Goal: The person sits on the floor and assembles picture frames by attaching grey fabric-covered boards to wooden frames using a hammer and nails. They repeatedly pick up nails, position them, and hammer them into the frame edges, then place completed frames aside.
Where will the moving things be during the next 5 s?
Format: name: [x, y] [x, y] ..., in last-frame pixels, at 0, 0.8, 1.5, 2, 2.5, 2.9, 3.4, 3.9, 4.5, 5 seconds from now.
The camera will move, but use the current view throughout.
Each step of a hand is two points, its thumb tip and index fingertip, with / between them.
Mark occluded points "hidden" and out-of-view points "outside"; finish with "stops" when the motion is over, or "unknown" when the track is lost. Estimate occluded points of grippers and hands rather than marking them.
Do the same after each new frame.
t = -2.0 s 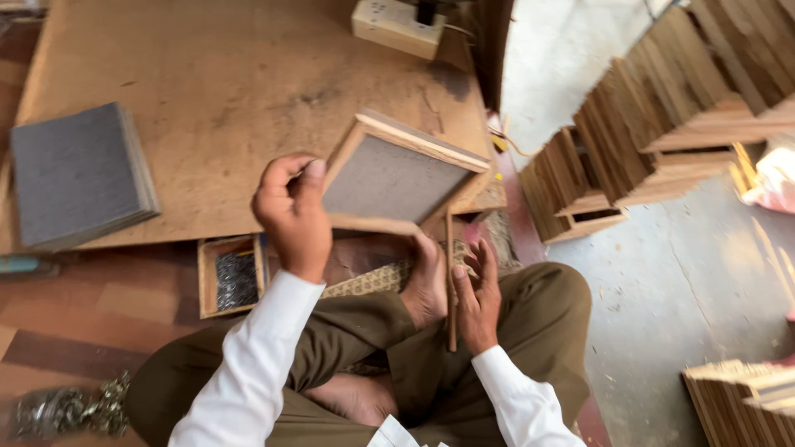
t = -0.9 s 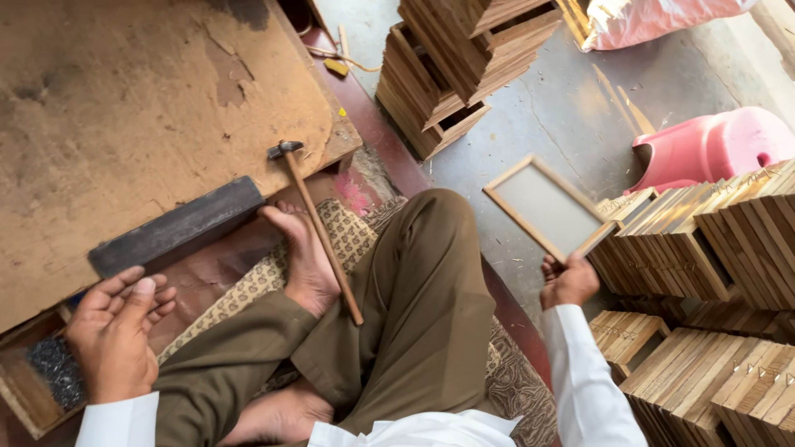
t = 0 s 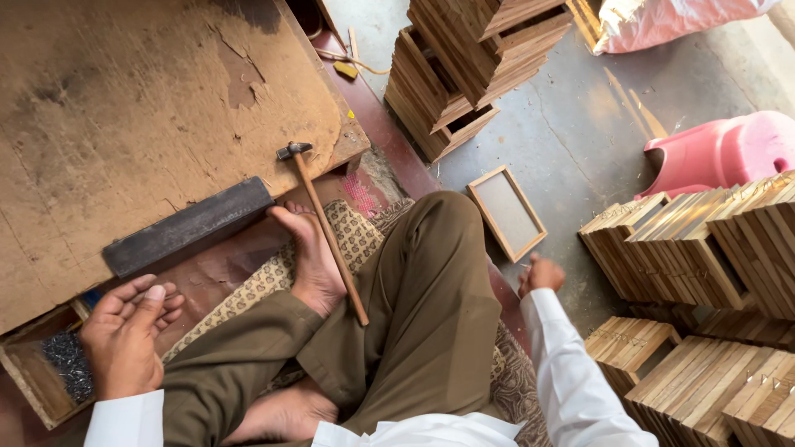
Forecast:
empty wooden frame: hidden outside [119, 194] [124, 188] [127, 197] [127, 197] hidden hidden hidden hidden
grey fabric-covered board: outside outside outside outside outside [122, 181] [147, 183] [143, 182] [133, 176] [128, 173]
left hand: [156, 291]/[152, 281] [167, 276]/[162, 265] outside outside outside [66, 271]/[54, 255] [116, 265]/[86, 252] [108, 269]/[82, 250] [100, 272]/[62, 256] [106, 338]/[103, 331]
right hand: [540, 255]/[539, 255] outside [224, 209]/[202, 202] [219, 209]/[204, 192] [222, 191]/[226, 164] [234, 204]/[228, 179] [245, 205]/[239, 194] [242, 197]/[238, 189] [234, 192]/[232, 186] [229, 188]/[227, 184]

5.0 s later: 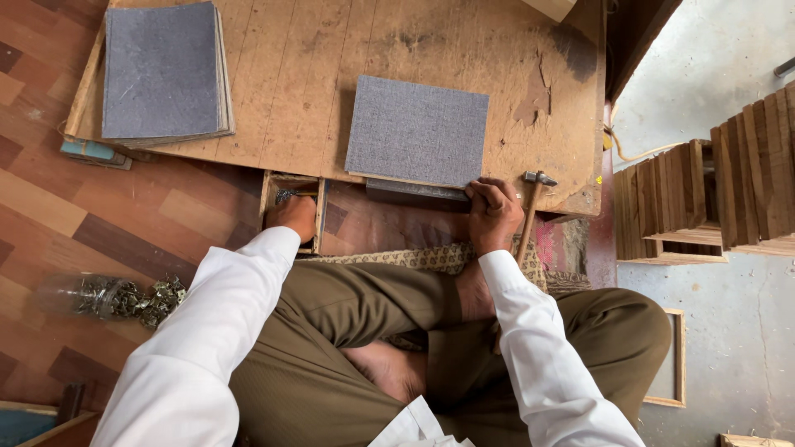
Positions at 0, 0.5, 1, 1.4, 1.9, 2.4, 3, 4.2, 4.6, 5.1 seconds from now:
hammer with wooden handle: [519, 255] [519, 255] [519, 255] [519, 255] [524, 267] [504, 253] [508, 253] [544, 227] [496, 246] [500, 252]
small metal nail: hidden hidden [417, 183] [466, 185] [465, 184] [466, 185] [465, 185] hidden hidden hidden
left hand: [306, 224]/[306, 217] [301, 212]/[298, 208] [420, 182]/[423, 175] [462, 177]/[465, 178] [464, 181]/[464, 181] [461, 184]/[463, 185] [464, 183]/[463, 184] [447, 178]/[450, 177] [445, 179]/[449, 178] [434, 185]/[444, 174]
right hand: [472, 186]/[474, 183] [474, 189]/[478, 186] [475, 188]/[477, 185] [478, 189]/[479, 183] [517, 273]/[519, 262] [504, 291]/[512, 282] [508, 292]/[516, 283] [533, 291]/[540, 274] [519, 286]/[524, 269] [506, 284]/[514, 278]

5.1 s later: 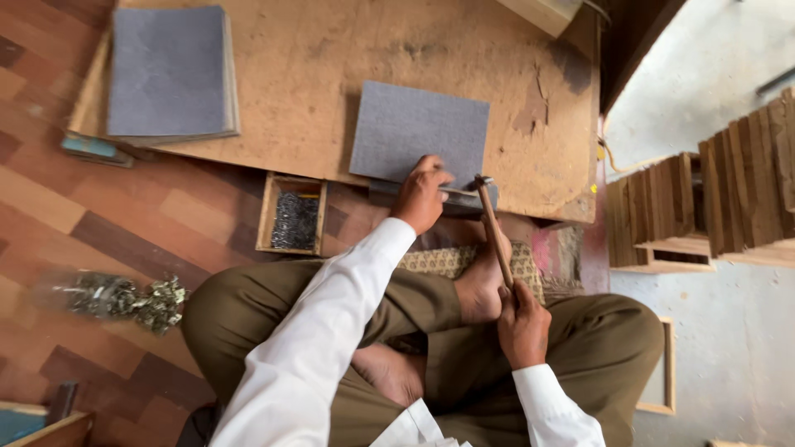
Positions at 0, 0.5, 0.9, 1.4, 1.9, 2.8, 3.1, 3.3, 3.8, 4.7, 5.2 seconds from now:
grey fabric-covered board: [420, 135] [433, 142] [442, 143] stops
hammer with wooden handle: [499, 255] [495, 253] [475, 249] [469, 249] stops
left hand: [436, 189]/[446, 178] [381, 185]/[371, 166] [388, 188]/[382, 173] [304, 215]/[304, 206] [305, 221]/[303, 216] [352, 195]/[352, 190] [375, 236]/[381, 231] [375, 235]/[387, 235] [383, 237]/[384, 235] [380, 186]/[381, 177] [394, 183]/[397, 181]
right hand: [504, 286]/[512, 280] [498, 286]/[505, 276] [482, 283]/[486, 271] [477, 281]/[482, 268] stops

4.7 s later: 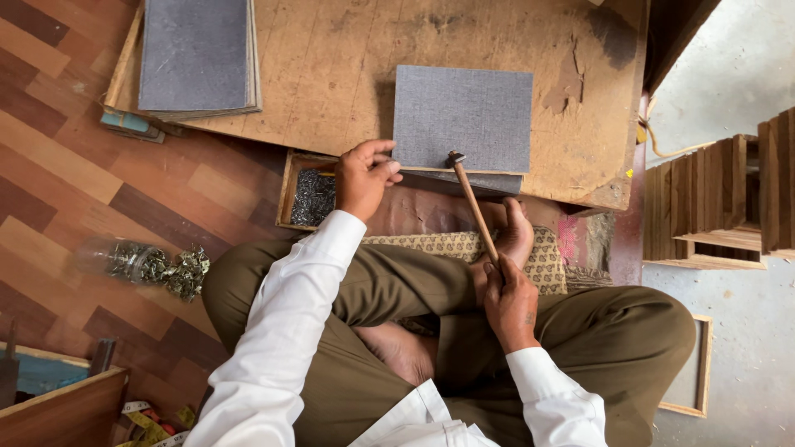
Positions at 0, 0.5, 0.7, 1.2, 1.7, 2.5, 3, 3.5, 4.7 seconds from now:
grey fabric-covered board: [462, 119] [462, 119] [462, 119] [462, 119] [462, 119] [462, 119] [462, 119] [456, 114] [436, 128]
hammer with wooden handle: [483, 231] [484, 228] [482, 228] [456, 226] [461, 223] [459, 222] [484, 227] [555, 230] [558, 226]
small metal nail: [397, 165] [412, 162] [412, 162] [413, 163] [414, 163] hidden hidden hidden hidden
left hand: [394, 163]/[395, 155] [408, 161]/[411, 159] [409, 161]/[410, 158] [413, 165]/[410, 162] [412, 164]/[412, 161] [396, 161]/[402, 148] [396, 159]/[401, 149] [396, 161]/[386, 142] [420, 172]/[395, 145]
right hand: [491, 264]/[496, 254] [489, 265]/[496, 254] [489, 264]/[496, 254] [471, 266]/[477, 251] [473, 262]/[480, 245] [476, 259]/[480, 243] [485, 261]/[489, 245] [544, 248]/[538, 248] [511, 147]/[525, 128]

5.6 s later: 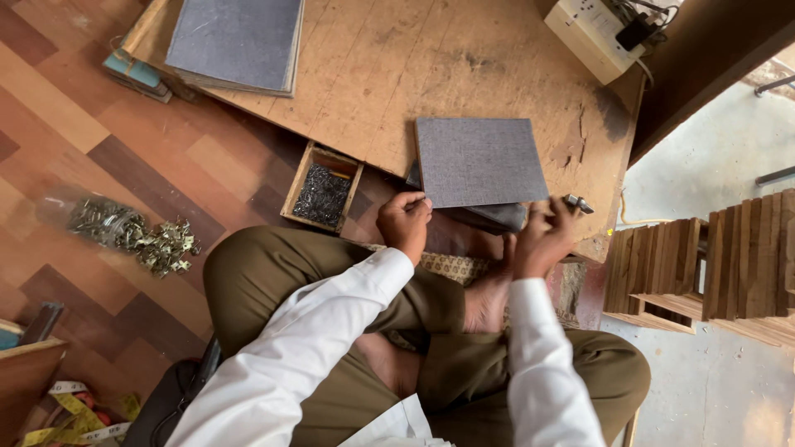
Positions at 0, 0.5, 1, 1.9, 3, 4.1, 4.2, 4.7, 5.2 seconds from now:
grey fabric-covered board: [481, 161] [464, 153] stops
hammer with wooden handle: [547, 263] [547, 263] [547, 263] [547, 263] [547, 263] [546, 278] [548, 278] [532, 281] [529, 278]
small metal nail: hidden hidden hidden hidden [452, 203] [495, 208] stops
left hand: [429, 198]/[427, 192] [395, 170]/[393, 164] [396, 166]/[395, 162] [322, 203]/[327, 200] [446, 201]/[452, 200] [494, 208]/[496, 206] [494, 207]/[495, 207] [499, 201]/[501, 198] [495, 209]/[498, 208]
right hand: [537, 202]/[549, 195] [512, 206]/[517, 204] [512, 209]/[517, 207] [511, 211]/[516, 207] [510, 212]/[516, 210] [544, 289]/[526, 284] [542, 295]/[527, 295] [521, 309]/[516, 301] [518, 313]/[521, 305]

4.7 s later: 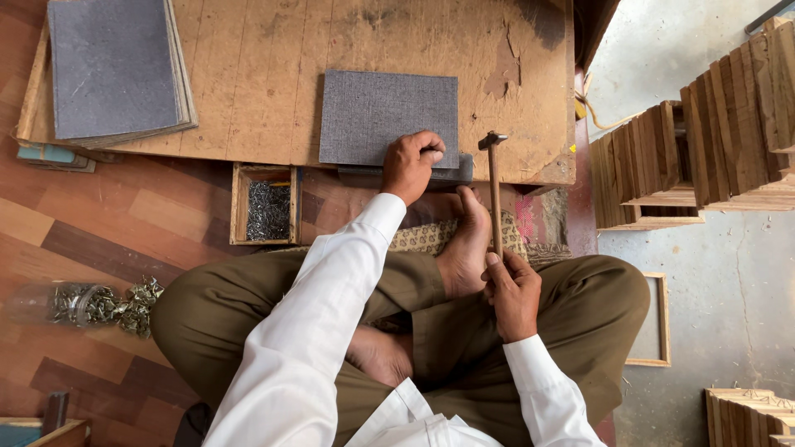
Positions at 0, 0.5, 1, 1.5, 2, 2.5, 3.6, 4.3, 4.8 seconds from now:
grey fabric-covered board: [389, 119] [389, 119] [389, 119] [389, 119] [389, 119] [389, 119] [406, 120] [418, 118] [418, 118]
hammer with wooden handle: [497, 223] [493, 221] [480, 226] [500, 216] [502, 227] [497, 216] [445, 219] stops
left hand: [438, 152]/[439, 149] [440, 161]/[442, 160] [439, 161]/[440, 159] [430, 159]/[435, 153] [424, 155]/[432, 140] [425, 153]/[432, 138] [352, 164]/[345, 153] [269, 220]/[272, 207] [269, 211]/[274, 209]
right hand: [491, 256]/[487, 248] [489, 261]/[492, 251] [487, 271]/[494, 256] [502, 270]/[514, 252] [499, 270]/[505, 249] [499, 262]/[507, 245] [456, 255]/[460, 239] stops

